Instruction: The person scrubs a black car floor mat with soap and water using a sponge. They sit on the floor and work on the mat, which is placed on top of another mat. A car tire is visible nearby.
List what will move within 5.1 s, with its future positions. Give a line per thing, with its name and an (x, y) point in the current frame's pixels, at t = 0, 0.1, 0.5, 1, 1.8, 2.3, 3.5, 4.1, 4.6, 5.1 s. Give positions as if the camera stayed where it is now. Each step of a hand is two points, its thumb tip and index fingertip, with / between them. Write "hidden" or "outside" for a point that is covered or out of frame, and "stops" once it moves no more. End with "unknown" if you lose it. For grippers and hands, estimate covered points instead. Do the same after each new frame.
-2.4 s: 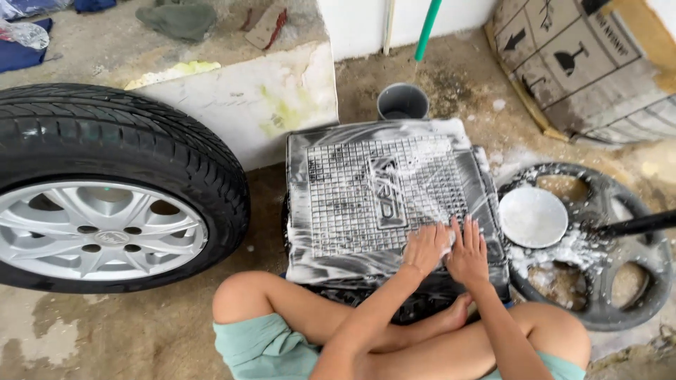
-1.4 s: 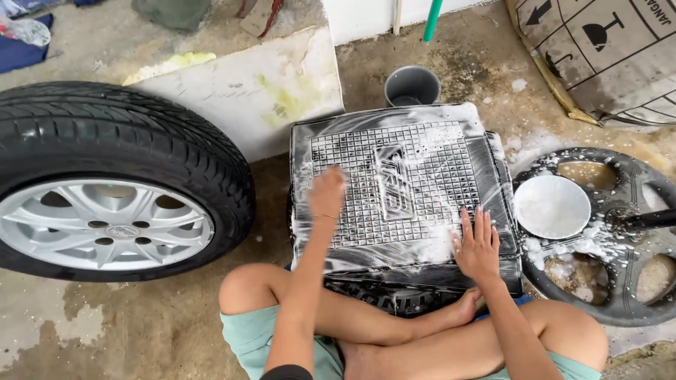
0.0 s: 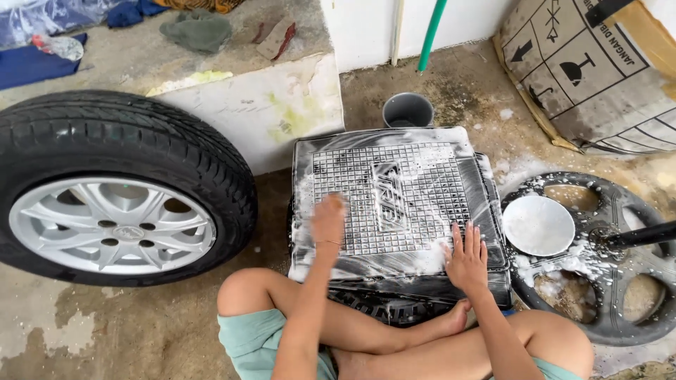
small orange-brown scrubbing sponge: (334, 203) (307, 197) (438, 244) (366, 197) (415, 207) (310, 191) (352, 212) (410, 241) (385, 230) (311, 219)
left hand: (340, 209)/(333, 209) (315, 202)/(293, 195) (435, 253)/(436, 232) (379, 206)/(364, 192) (426, 217)/(414, 208) (321, 197)/(301, 188) (358, 220)/(351, 216) (411, 246)/(408, 235) (397, 239)/(385, 228) (319, 226)/(298, 216)

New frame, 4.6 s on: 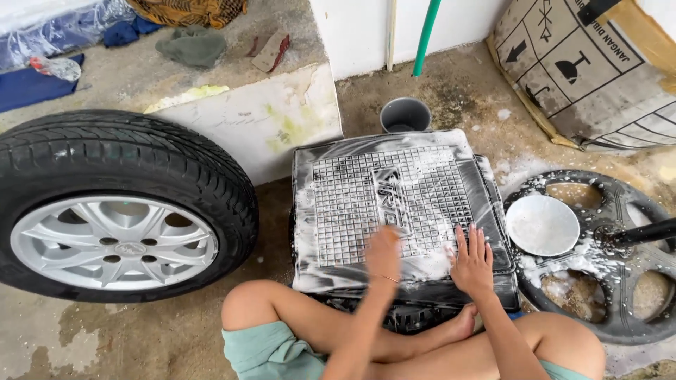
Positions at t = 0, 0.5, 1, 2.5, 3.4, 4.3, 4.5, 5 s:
small orange-brown scrubbing sponge: (390, 234) (314, 227) (401, 241) (332, 214) (396, 238) (366, 220) (351, 202) (342, 193)
left hand: (402, 243)/(390, 233) (323, 233)/(302, 224) (414, 253)/(399, 235) (335, 220)/(322, 207) (381, 244)/(390, 236) (364, 228)/(362, 219) (361, 206)/(342, 197) (330, 199)/(335, 183)
right hand: (452, 254)/(459, 226) (451, 255)/(459, 227) (446, 260)/(457, 234) (404, 277)/(430, 252) stops

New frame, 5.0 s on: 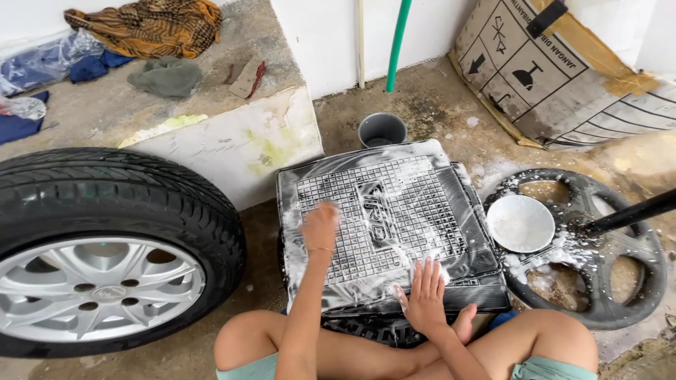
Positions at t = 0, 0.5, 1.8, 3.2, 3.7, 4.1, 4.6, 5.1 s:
small orange-brown scrubbing sponge: (327, 212) (396, 275) (395, 273) (363, 228) (389, 268) (381, 224) (343, 202) (357, 217)
left hand: (316, 218)/(320, 202) (403, 287)/(395, 263) (387, 279)/(392, 270) (364, 235)/(361, 227) (397, 279)/(388, 255) (389, 228)/(375, 221) (353, 200)/(334, 193) (362, 218)/(354, 212)

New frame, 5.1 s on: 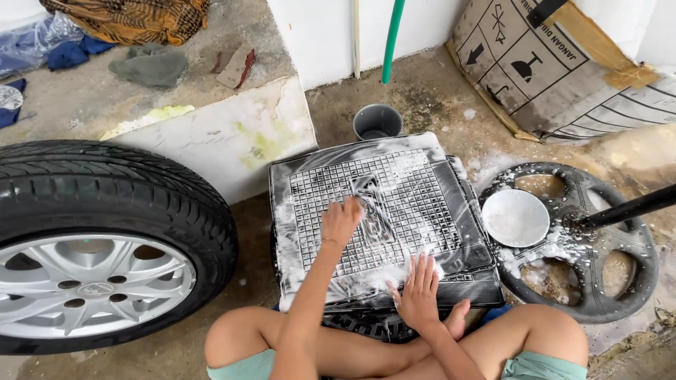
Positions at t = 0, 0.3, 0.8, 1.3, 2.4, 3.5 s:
small orange-brown scrubbing sponge: (352, 209) (393, 259) (378, 230) (328, 208) (347, 234) (348, 235)
left hand: (356, 210)/(349, 205) (400, 270)/(392, 247) (382, 232)/(373, 226) (334, 210)/(317, 203) (347, 238)/(341, 232) (357, 245)/(340, 226)

